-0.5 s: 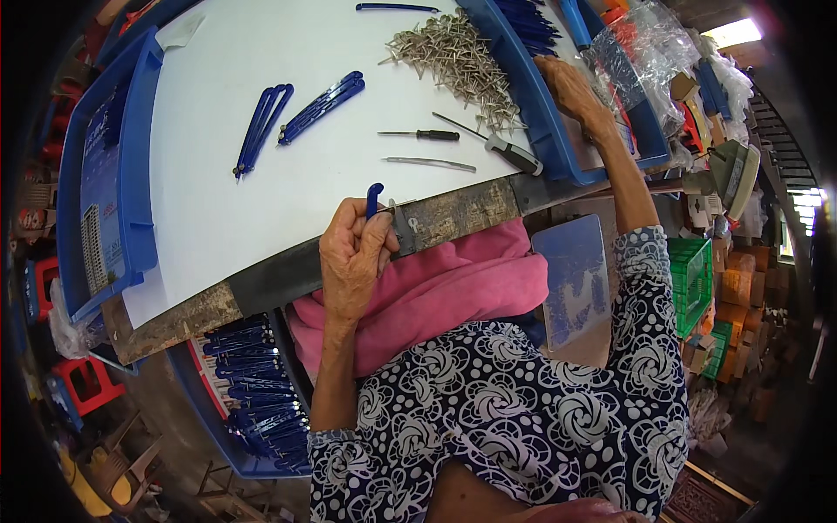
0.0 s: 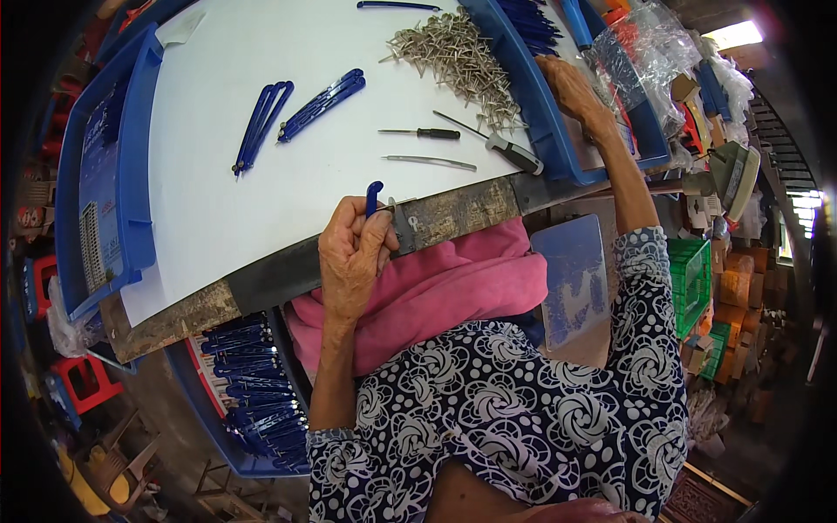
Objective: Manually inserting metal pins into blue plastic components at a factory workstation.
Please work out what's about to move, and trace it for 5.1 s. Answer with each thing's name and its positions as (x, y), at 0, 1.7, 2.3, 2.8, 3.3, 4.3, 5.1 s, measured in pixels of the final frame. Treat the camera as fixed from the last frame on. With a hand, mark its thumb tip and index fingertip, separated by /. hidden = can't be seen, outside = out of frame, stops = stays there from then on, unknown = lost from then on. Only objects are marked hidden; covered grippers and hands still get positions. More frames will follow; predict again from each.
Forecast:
right hand: (544, 80)/(535, 62) (544, 77)/(534, 62) (545, 76)/(536, 62) (544, 72)/(534, 61) (545, 76)/(532, 63) (553, 69)/(543, 57) (550, 49)/(553, 37)

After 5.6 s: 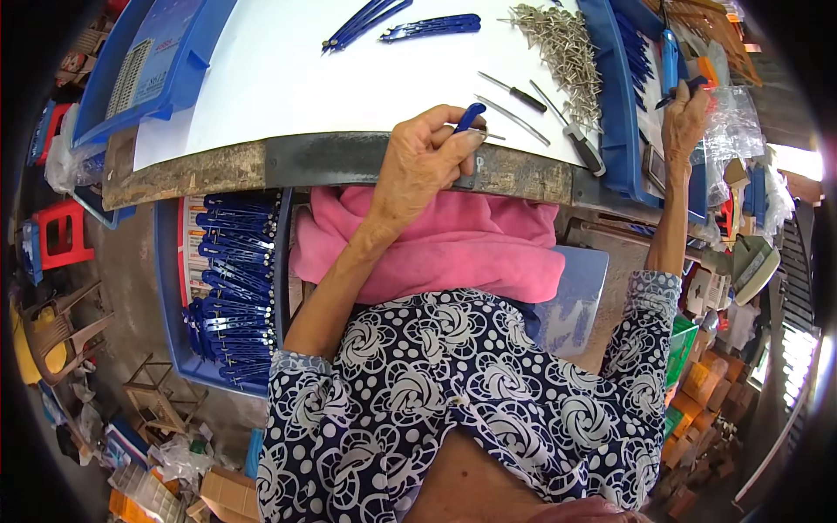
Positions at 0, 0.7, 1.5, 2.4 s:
blue plastic compass leg with metal pin: (464, 124) (427, 151) (441, 151) (432, 151)
blue plastic compass leg: (681, 92) (505, 123) (499, 156) (489, 162)
left hand: (479, 138)/(484, 131) (457, 133)/(461, 128) (474, 141)/(481, 133) (467, 140)/(475, 130)
right hand: (681, 81)/(689, 86) (525, 111)/(490, 106) (517, 148)/(467, 128) (494, 167)/(472, 126)

